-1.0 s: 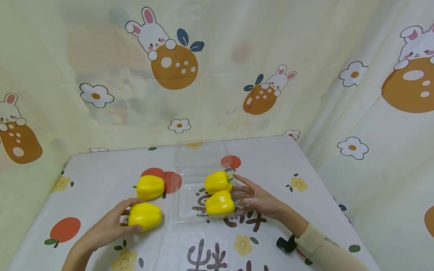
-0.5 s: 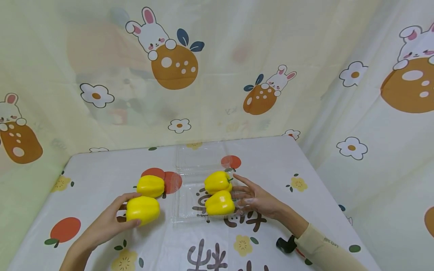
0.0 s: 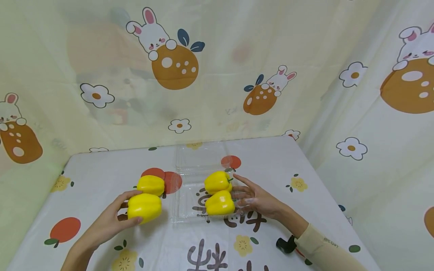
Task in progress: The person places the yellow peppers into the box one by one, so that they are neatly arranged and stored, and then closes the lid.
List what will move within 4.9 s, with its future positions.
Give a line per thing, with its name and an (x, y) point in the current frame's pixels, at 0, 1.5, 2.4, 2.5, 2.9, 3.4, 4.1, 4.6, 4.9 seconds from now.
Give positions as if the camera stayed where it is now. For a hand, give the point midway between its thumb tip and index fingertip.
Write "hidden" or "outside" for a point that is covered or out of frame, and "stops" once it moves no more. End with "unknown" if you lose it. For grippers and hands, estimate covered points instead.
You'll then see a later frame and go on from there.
yellow bell pepper: (144, 208) (158, 204) (167, 203) (169, 203) (174, 202) (179, 201) (185, 201) (188, 203) (189, 203)
left hand: (154, 201) (165, 199) (174, 198) (176, 197) (182, 197) (186, 196) (193, 196) (196, 199) (197, 199)

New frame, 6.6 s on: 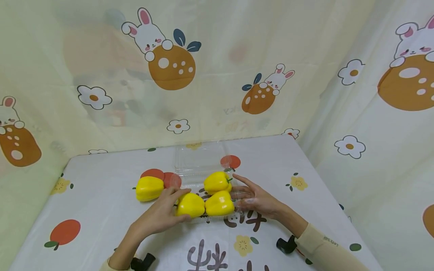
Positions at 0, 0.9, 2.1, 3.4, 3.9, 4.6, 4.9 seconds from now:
left hand: (200, 203) (198, 202) (198, 203) (200, 202) (201, 204) (182, 189) (179, 185)

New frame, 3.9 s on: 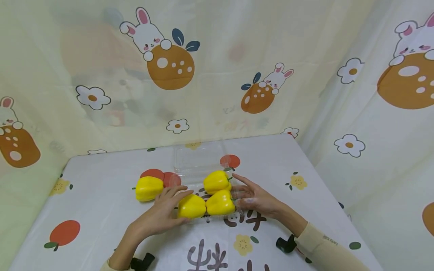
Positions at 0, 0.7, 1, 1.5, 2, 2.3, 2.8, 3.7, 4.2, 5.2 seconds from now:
left hand: (201, 203) (182, 189) (178, 185) (166, 178) (158, 174) (157, 175) (156, 177) stops

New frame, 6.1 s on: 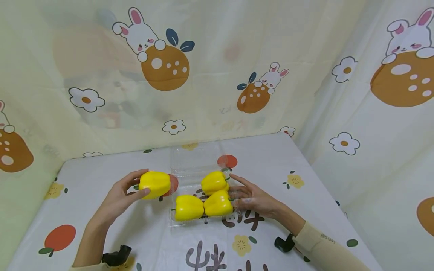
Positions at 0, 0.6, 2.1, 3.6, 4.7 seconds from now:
yellow bell pepper: (155, 184) (161, 184) (177, 182) (186, 182) (187, 182)
left hand: (159, 178) (166, 177) (182, 178) (191, 177) (193, 177)

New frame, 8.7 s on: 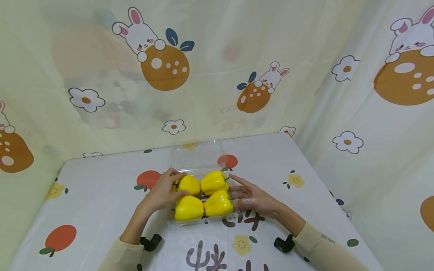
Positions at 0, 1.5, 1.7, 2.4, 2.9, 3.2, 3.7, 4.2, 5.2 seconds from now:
left hand: (196, 182) (195, 182) (194, 180) (175, 164) (175, 163) (176, 161) (179, 161) (178, 160) (177, 156)

